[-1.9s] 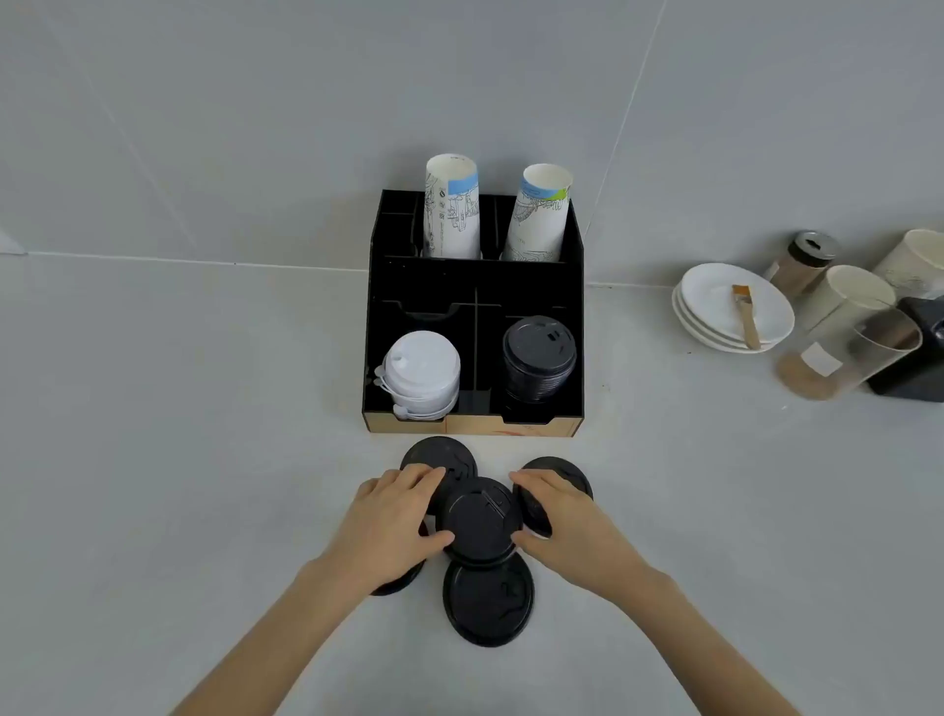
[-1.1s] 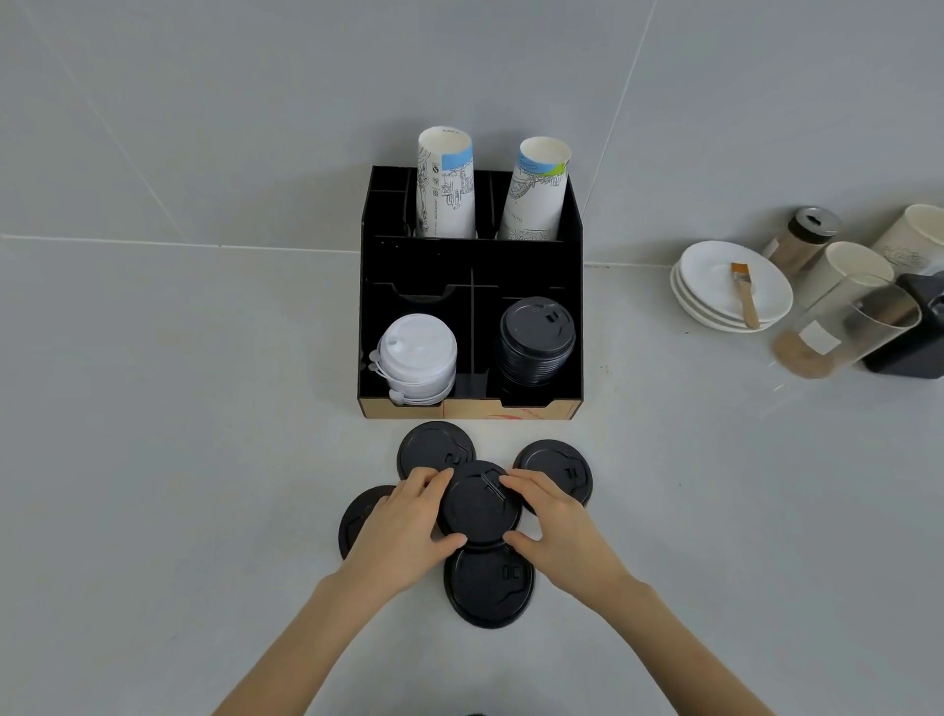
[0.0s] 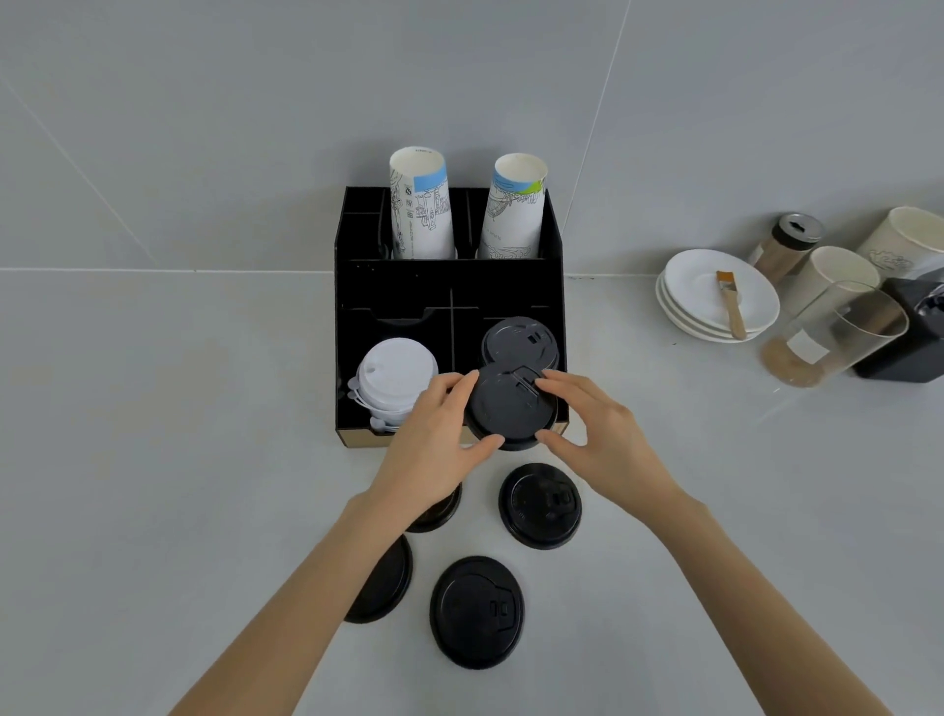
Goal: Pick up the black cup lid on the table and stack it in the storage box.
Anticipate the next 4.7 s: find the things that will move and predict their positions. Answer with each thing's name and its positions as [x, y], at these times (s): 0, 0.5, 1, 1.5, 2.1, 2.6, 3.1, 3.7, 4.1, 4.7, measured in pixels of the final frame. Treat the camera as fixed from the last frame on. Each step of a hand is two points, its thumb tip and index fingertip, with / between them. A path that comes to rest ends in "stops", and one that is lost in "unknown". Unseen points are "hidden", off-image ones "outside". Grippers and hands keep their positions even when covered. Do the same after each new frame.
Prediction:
black cup lid: [512, 404] [525, 336] [524, 342] [523, 345] [522, 345] [522, 345] [522, 345] [522, 345] hidden hidden
black cup lid: [540, 505] [540, 505] [540, 505] [540, 505] [540, 505] [540, 505] [541, 500] [546, 418] [530, 348] [524, 343]
left hand: [504, 424]/[478, 353] [518, 361]/[494, 301] [515, 363]/[494, 309] [509, 367]/[490, 313] [505, 414]/[500, 366] [524, 511]/[513, 449] [529, 522]/[520, 453] [536, 446]/[515, 372] [525, 378]/[494, 317] [524, 370]/[487, 320]
right hand: [540, 423]/[535, 372] [549, 363]/[547, 320] [545, 364]/[544, 325] [540, 371]/[545, 321] [571, 440]/[573, 387] [557, 529]/[566, 462] [558, 526]/[562, 465] [568, 450]/[574, 384] [550, 376]/[553, 315] [543, 365]/[543, 317]

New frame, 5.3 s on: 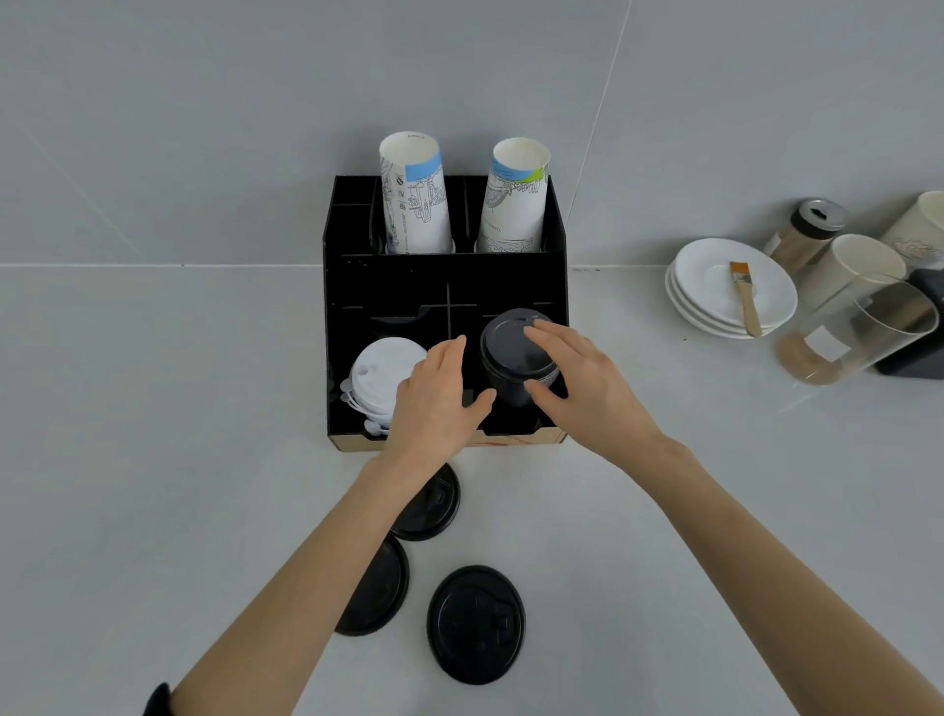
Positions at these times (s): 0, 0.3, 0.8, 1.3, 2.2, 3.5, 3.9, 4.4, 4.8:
black cup lid: [420, 497] [420, 497] [420, 497] [415, 498] [497, 408] [523, 341] stops
left hand: [492, 382]/[462, 327] [442, 435]/[430, 386] [410, 516]/[386, 452] [413, 519]/[389, 454] [486, 435]/[457, 364] [524, 371]/[484, 327] [505, 374]/[472, 323] [402, 473]/[375, 414] [356, 593]/[327, 518]
right hand: [530, 376]/[527, 324] [484, 437]/[476, 386] [444, 516]/[446, 459] [439, 523]/[447, 460] [518, 433]/[518, 365] [549, 360]/[538, 308] [534, 366]/[526, 302] [436, 461]/[420, 405] [393, 578]/[378, 505]

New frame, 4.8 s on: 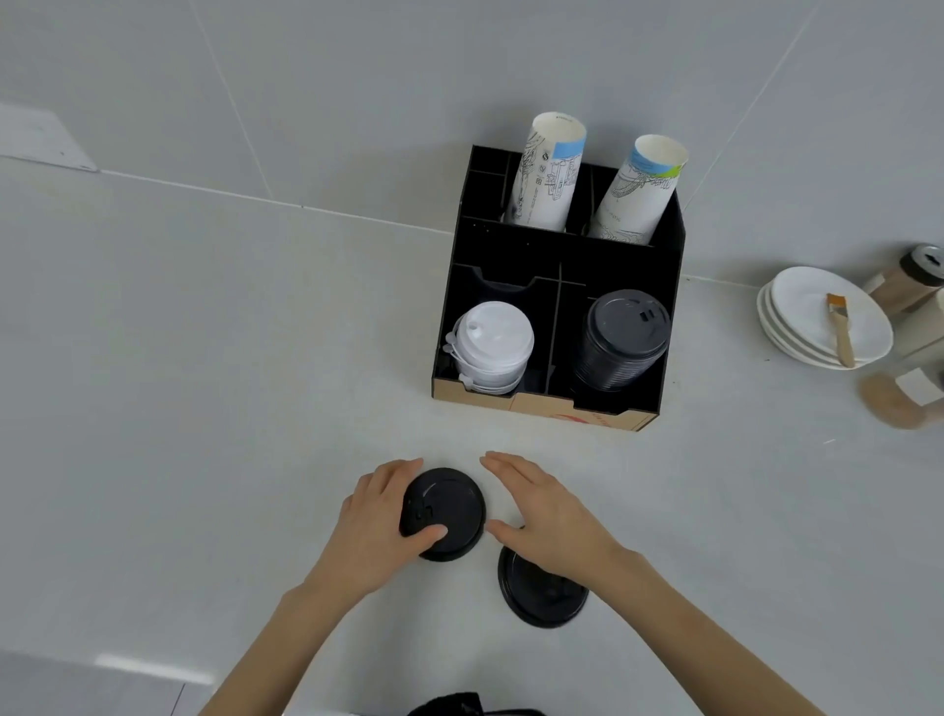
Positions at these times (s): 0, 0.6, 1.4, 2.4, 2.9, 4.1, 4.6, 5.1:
black cup lid: [443, 514] [443, 511] [508, 461] [624, 382] [624, 358] [639, 317] stops
left hand: [446, 519]/[424, 450] [437, 534]/[422, 463] [503, 492]/[501, 411] [600, 405]/[600, 347] [608, 393]/[595, 323] [641, 348]/[645, 279] [631, 349]/[641, 283] [627, 352]/[638, 285]
right hand: [483, 512]/[476, 445] [464, 526]/[456, 463] [527, 492]/[518, 411] [625, 414]/[653, 351] [624, 390]/[651, 333] [628, 380]/[642, 333] [635, 378]/[651, 336] [648, 377]/[659, 338]

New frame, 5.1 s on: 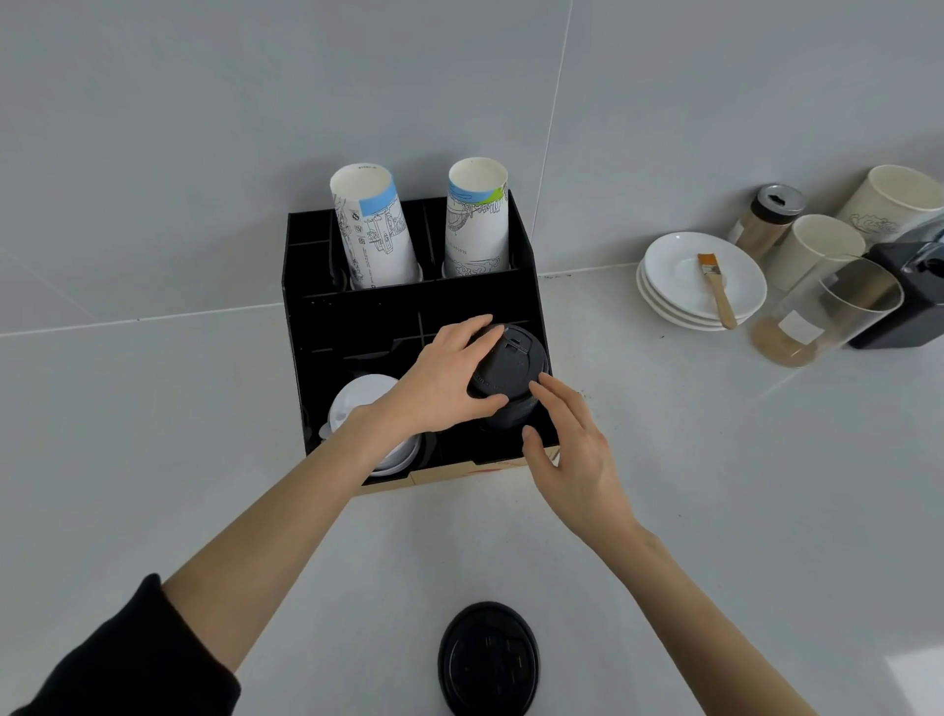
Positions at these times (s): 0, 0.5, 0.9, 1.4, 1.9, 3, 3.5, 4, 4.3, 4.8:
black cup lid: [488, 663] [488, 663] [488, 663] [488, 663] [488, 650] [494, 458] [503, 363] stops
left hand: [507, 397]/[499, 320] [477, 440]/[466, 360] [451, 561]/[435, 468] [473, 699]/[457, 590] [475, 692]/[466, 594] [493, 499]/[452, 435] [510, 402]/[461, 352] [512, 389]/[462, 348] stops
right hand: [529, 424]/[530, 377] [526, 471]/[524, 419] [514, 587]/[516, 508] [511, 707]/[504, 597] [514, 685]/[504, 594] [524, 490]/[524, 425] [526, 393]/[528, 331] [522, 380]/[523, 320] [524, 388]/[529, 328] [519, 389]/[524, 330]

